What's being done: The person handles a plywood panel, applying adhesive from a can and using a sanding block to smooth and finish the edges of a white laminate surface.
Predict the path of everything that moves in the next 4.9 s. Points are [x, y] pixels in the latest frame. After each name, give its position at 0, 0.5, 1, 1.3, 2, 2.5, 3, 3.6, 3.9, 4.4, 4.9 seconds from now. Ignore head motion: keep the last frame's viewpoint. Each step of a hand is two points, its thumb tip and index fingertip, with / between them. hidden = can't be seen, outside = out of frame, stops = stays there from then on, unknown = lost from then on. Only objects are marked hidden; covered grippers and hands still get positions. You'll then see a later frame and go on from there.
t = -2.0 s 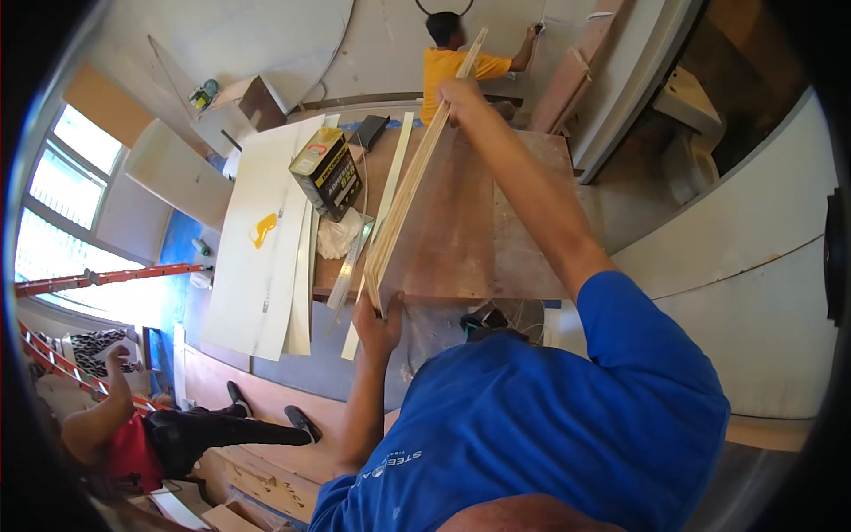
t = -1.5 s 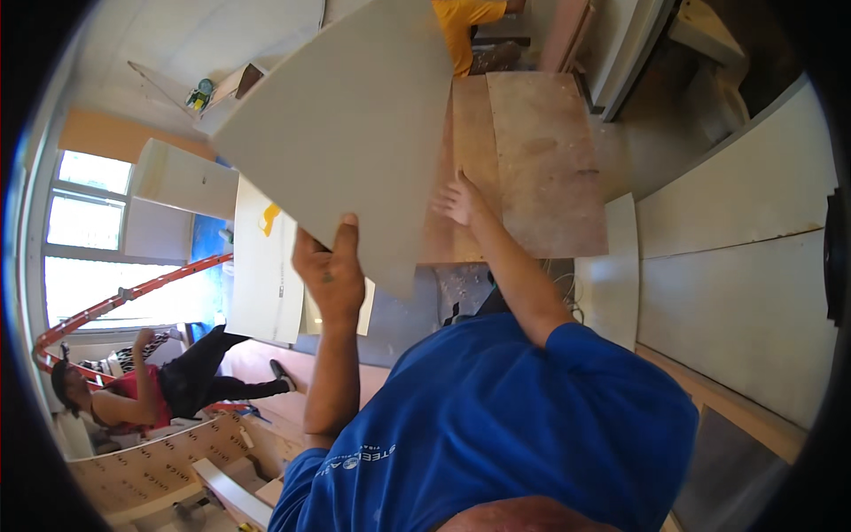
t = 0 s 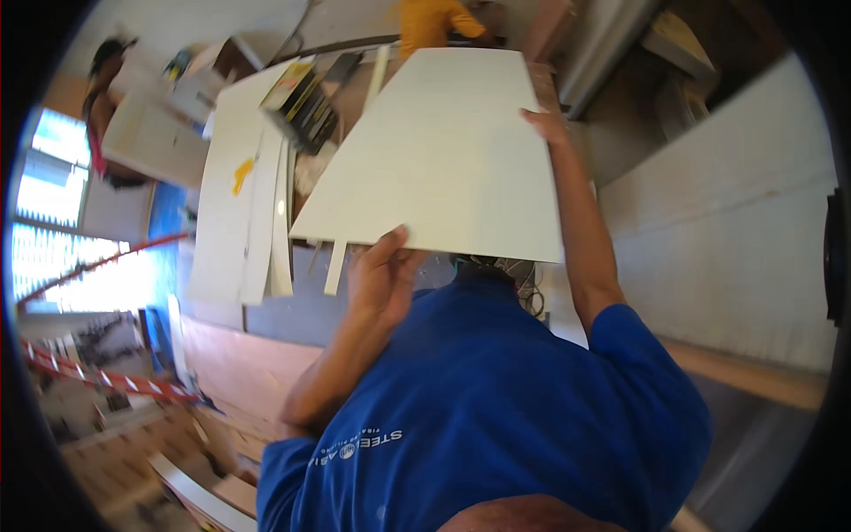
white laminated plywood panel: [441, 160] [456, 115] [443, 102] [446, 96] [441, 119] [460, 128] [465, 177] [462, 173] [481, 198] [451, 187] [467, 161]
left hand: [398, 228]/[399, 215] [464, 156]/[482, 143] [464, 128]/[482, 113] [470, 125]/[484, 105] [479, 173]/[487, 145] [442, 172]/[487, 177] [459, 297]/[473, 298] [465, 305]/[475, 303] [467, 319]/[476, 315] [395, 285]/[396, 281] [413, 262]/[406, 248]
right hand: [517, 106]/[510, 107] [552, 92]/[535, 90] [532, 73]/[517, 86] [539, 69]/[521, 82] [530, 88]/[520, 89] [545, 99]/[534, 101] [540, 166]/[547, 156] [409, 173]/[419, 145] [414, 112]/[417, 92] [410, 150]/[410, 149] [433, 143]/[436, 124]

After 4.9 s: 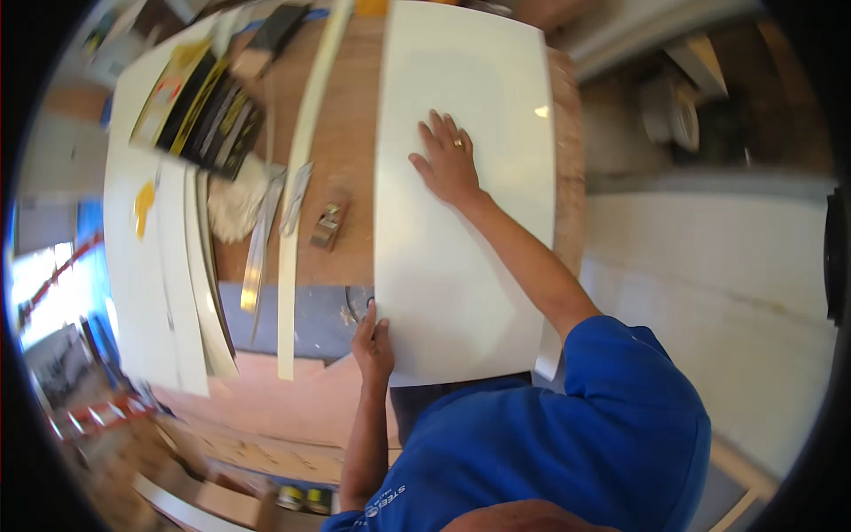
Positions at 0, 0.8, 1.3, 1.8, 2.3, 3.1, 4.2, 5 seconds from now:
white laminated plywood panel: [463, 193] [448, 191] [459, 198] [378, 194] [392, 274] [386, 260] [382, 243] [382, 243]
small wooden hand plane: [330, 221] [330, 221] [330, 221] [330, 221] [330, 221] [282, 208] [282, 225] [176, 279]
left hand: [383, 323]/[373, 304] [366, 315]/[364, 295] [393, 301]/[399, 284] [359, 288]/[362, 288] [361, 290]/[363, 293] [255, 225]/[287, 200] [237, 259]/[297, 192] [185, 257]/[202, 230]
right hand: [416, 157]/[423, 127] [534, 201]/[543, 190] [544, 122]/[549, 72] [352, 87]/[368, 41] [369, 46]/outside [352, 68]/[326, 55] [308, 106]/[246, 75] [193, 213]/[168, 209]

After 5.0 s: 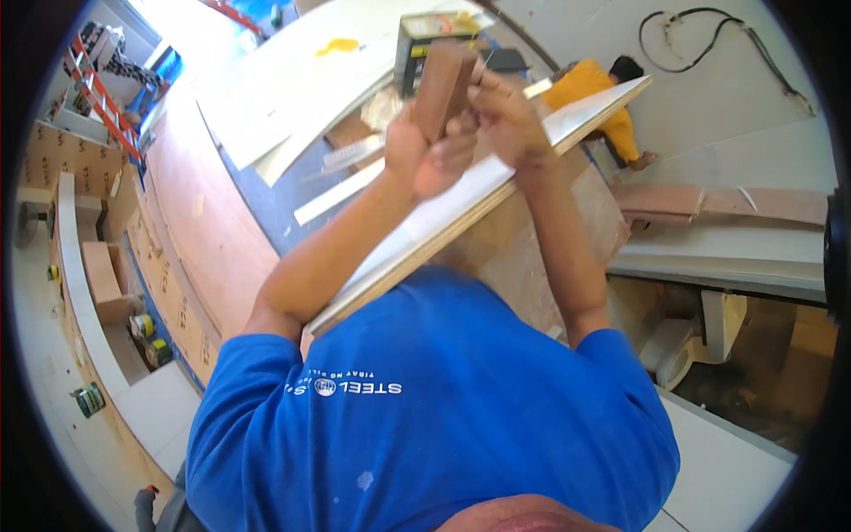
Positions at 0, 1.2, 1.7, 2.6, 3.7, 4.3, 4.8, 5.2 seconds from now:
small wooden hand plane: [443, 90] [534, 44] [527, 41] [503, 50] [506, 43] [533, 44] [528, 45] [512, 41]
silver utility knife: hidden hidden [423, 119] [467, 38] [459, 39] [417, 33] [432, 161] [428, 142]
left hand: [429, 91]/[465, 95] [412, 152]/[409, 150] [400, 114]/[407, 112] [404, 49]/[428, 32] [428, 57]/[435, 44] [387, 57]/[393, 62] [416, 150]/[409, 144] [506, 51]/[487, 51]
right hand: [474, 89]/[451, 73] [567, 50]/[519, 25] [555, 44]/[524, 27] [528, 45]/[497, 36] [535, 42]/[504, 31] [559, 48]/[531, 28] [554, 46]/[523, 27] [536, 42]/[517, 20]

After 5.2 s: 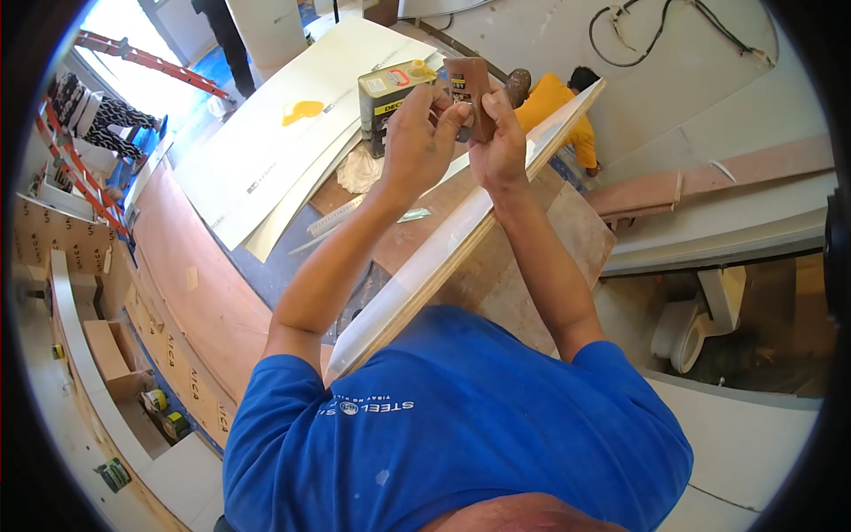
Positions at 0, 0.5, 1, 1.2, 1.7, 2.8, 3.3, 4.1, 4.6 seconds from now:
small wooden hand plane: [469, 97] [478, 91] [435, 103] [427, 104] [434, 117] [423, 115] [425, 117] [428, 101] [362, 192]
left hand: [465, 109]/[447, 112] [325, 135]/[322, 145] [381, 139]/[389, 130] [378, 106]/[386, 87] [405, 127]/[412, 97] [397, 106]/[429, 112] [390, 106]/[430, 108] [435, 130]/[428, 112] [350, 194]/[368, 182]
right hand: [492, 95]/[470, 72] [503, 88]/[471, 77] [426, 123]/[464, 75] [417, 126]/[455, 75] [418, 146]/[458, 95] [415, 146]/[436, 89] [422, 132]/[455, 73] [452, 105]/[461, 79] [439, 230]/[438, 201]

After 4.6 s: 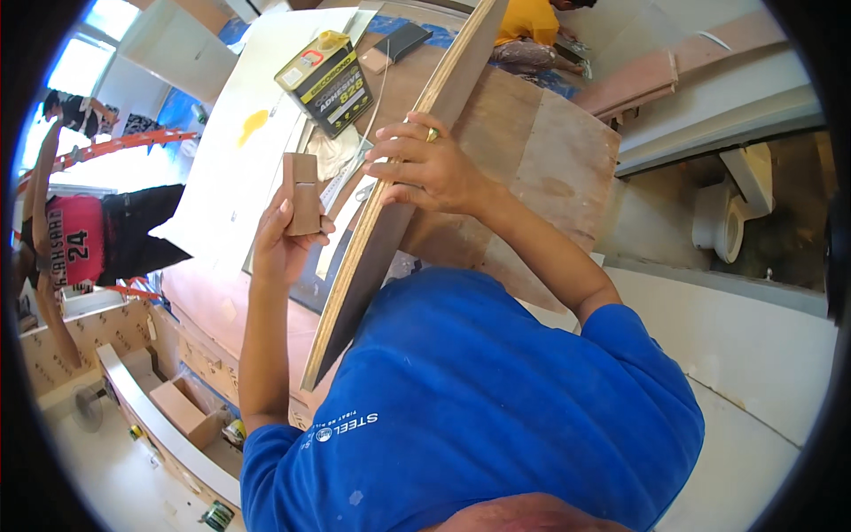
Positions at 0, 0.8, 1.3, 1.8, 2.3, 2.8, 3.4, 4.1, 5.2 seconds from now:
white laminated plywood panel: [406, 186] [375, 235] [373, 224] [383, 211] [399, 189] [389, 196] [389, 187] [399, 167] [403, 158]
small wooden hand plane: [302, 193] [247, 317] [291, 330] [299, 355] [304, 357] [313, 318] [354, 217] [352, 206] [439, 57]
left hand: [286, 203]/[307, 178] [234, 331]/[243, 304] [300, 352]/[274, 322] [314, 369]/[289, 354] [315, 372]/[295, 346] [323, 335]/[310, 299] [361, 238]/[356, 194] [362, 227]/[355, 180] [450, 73]/[443, 40]
right hand: [386, 201]/[375, 172] [380, 175]/[373, 160] [376, 141]/[370, 134] [381, 110]/[382, 98] [433, 44]/[454, 21] [430, 51]/[457, 31] [428, 56]/[462, 43] outside outside

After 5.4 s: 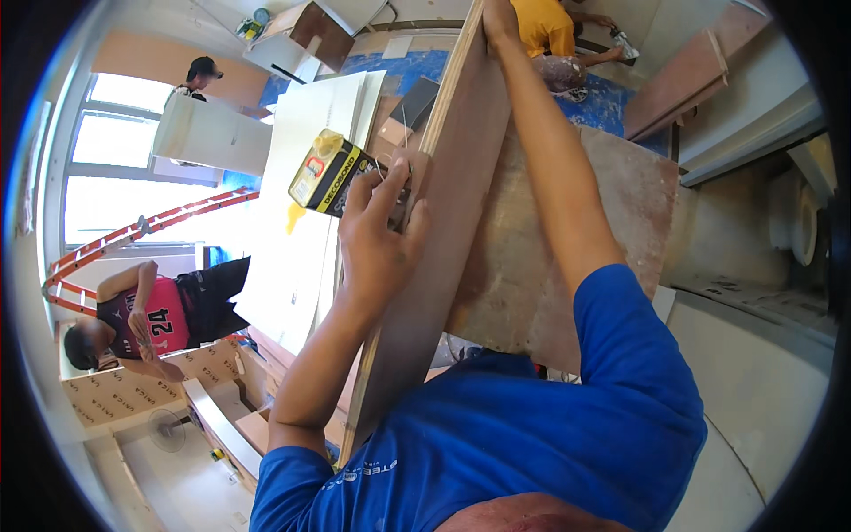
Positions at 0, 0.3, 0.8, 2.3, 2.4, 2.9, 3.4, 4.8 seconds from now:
white laminated plywood panel: [432, 233] [430, 227] [434, 203] [437, 183] [438, 187] [432, 186] [432, 230] [381, 358]
small wooden hand plane: [403, 186] [411, 154] [467, 23] outside outside [403, 40] [341, 258] [335, 339]
left hand: [419, 209]/[399, 168] [427, 171]/[407, 133] [477, 33]/[460, 8] outside outside [398, 26]/[405, 30] [326, 247]/[346, 237] [321, 335]/[336, 324]
right hand: outside outside outside outside outside/[474, 1] outside/[480, 1] outside [364, 323]/[354, 305]

